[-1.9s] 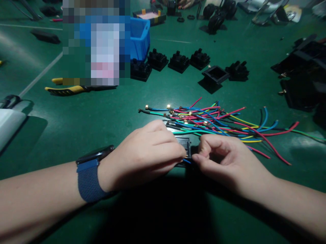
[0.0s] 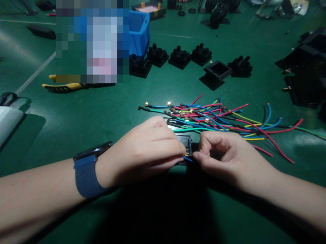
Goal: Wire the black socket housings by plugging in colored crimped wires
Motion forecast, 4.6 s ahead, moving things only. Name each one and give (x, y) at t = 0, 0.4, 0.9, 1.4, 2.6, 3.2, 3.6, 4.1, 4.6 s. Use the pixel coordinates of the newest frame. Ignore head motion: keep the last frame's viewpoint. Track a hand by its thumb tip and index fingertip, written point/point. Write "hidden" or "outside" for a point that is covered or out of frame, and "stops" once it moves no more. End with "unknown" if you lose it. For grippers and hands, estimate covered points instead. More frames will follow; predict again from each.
left hand: (181, 159)/(183, 159) (180, 157)/(182, 161) (180, 155)/(181, 161) (181, 157)/(184, 161) (179, 156)/(181, 160) (178, 158)/(182, 163) (179, 159)/(185, 162) (123, 22)/outside (120, 24)/outside
right hand: (190, 159)/(210, 164) (192, 160)/(210, 163) (190, 160)/(209, 164) (190, 160)/(210, 164) (191, 162)/(210, 162) (188, 163)/(210, 161) (187, 162)/(209, 160) (188, 157)/(202, 159) (189, 156)/(201, 159)

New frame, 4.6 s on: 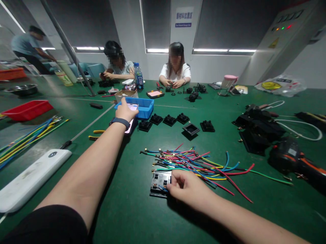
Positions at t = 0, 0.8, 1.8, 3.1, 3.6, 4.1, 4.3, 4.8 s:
blue crimped wire: hidden hidden hidden (168, 187) (169, 189) (169, 188) (170, 188) (175, 185)
left hand: (139, 109)/(125, 99) (138, 112)/(132, 100) (138, 116)/(123, 100) unknown
right hand: (168, 189)/(175, 191) (168, 189)/(176, 191) (168, 189)/(176, 191) (166, 188)/(176, 192) (167, 189)/(177, 193) (168, 188)/(176, 194) (169, 188)/(176, 195) (182, 169)/(181, 168)

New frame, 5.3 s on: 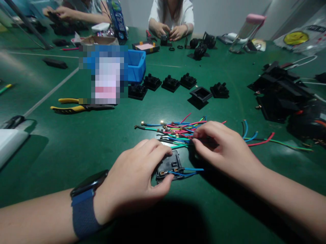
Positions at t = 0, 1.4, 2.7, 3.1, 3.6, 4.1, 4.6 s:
blue crimped wire: (193, 140) (190, 164) stops
left hand: (168, 171)/(171, 156) (169, 173)/(172, 160) (168, 174)/(172, 165) (169, 175)/(172, 167) stops
right hand: (197, 141)/(197, 143) (187, 166)/(190, 170) (191, 173)/(193, 172) (191, 173)/(193, 173) (190, 173)/(191, 173) (191, 173)/(192, 174) (190, 169)/(196, 169)

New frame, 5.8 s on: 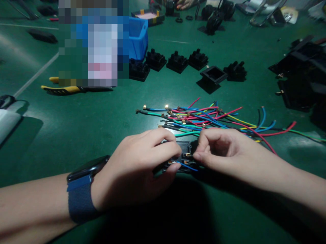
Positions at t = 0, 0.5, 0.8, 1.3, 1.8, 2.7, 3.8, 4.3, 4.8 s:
left hand: (173, 163)/(177, 159) (173, 164)/(177, 161) (175, 165)/(177, 162) (175, 165)/(176, 162) (175, 166)/(179, 160) (173, 166)/(182, 161) stops

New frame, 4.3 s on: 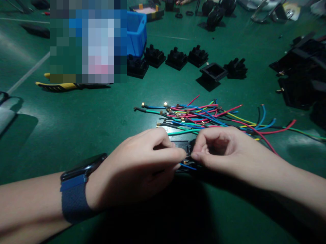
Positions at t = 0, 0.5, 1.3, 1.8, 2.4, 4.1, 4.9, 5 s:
black socket housing: (180, 155) (180, 155) (180, 154) (180, 154) (180, 155) (180, 155) (181, 161) (181, 161)
blue crimped wire: hidden hidden hidden hidden hidden (203, 165) (208, 180) (208, 179)
blue crimped wire: (198, 156) (197, 156) (197, 155) (197, 156) (197, 156) (201, 156) (206, 170) (206, 170)
left hand: (167, 164)/(180, 163) (168, 163)/(181, 162) (169, 163)/(181, 161) (169, 163)/(180, 161) (169, 163)/(180, 162) (171, 163)/(180, 160) (174, 178)/(182, 174) (174, 179)/(180, 174)

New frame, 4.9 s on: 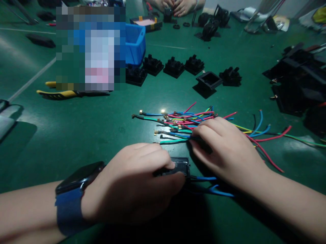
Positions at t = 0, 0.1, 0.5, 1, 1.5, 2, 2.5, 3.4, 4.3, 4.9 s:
black socket housing: (177, 170) (178, 170) (175, 165) (170, 161) (170, 162) (169, 160) (171, 160) (175, 162) stops
blue crimped wire: (204, 190) (204, 189) (192, 177) (189, 169) (188, 169) (188, 169) (190, 169) stops
blue crimped wire: (202, 179) (202, 179) (193, 167) (187, 161) (185, 161) (186, 161) (187, 161) (191, 162) stops
blue crimped wire: (183, 138) (184, 137) (201, 128) (191, 136) (189, 138) (194, 136) (195, 138) (189, 146) (188, 149) (188, 149)
left hand: (170, 188)/(179, 184) (171, 188)/(177, 183) (167, 173)/(177, 170) (165, 167)/(176, 160) (165, 165)/(173, 157) (158, 165)/(165, 155) (157, 165)/(165, 154) (162, 166)/(167, 157) stops
right hand: (194, 142)/(195, 142) (195, 141)/(195, 141) (203, 137)/(196, 132) (196, 142)/(186, 138) (193, 144)/(188, 145) (196, 141)/(193, 143) (198, 143)/(195, 146) (189, 148)/(190, 155) (188, 151)/(187, 156) (189, 151)/(188, 155)

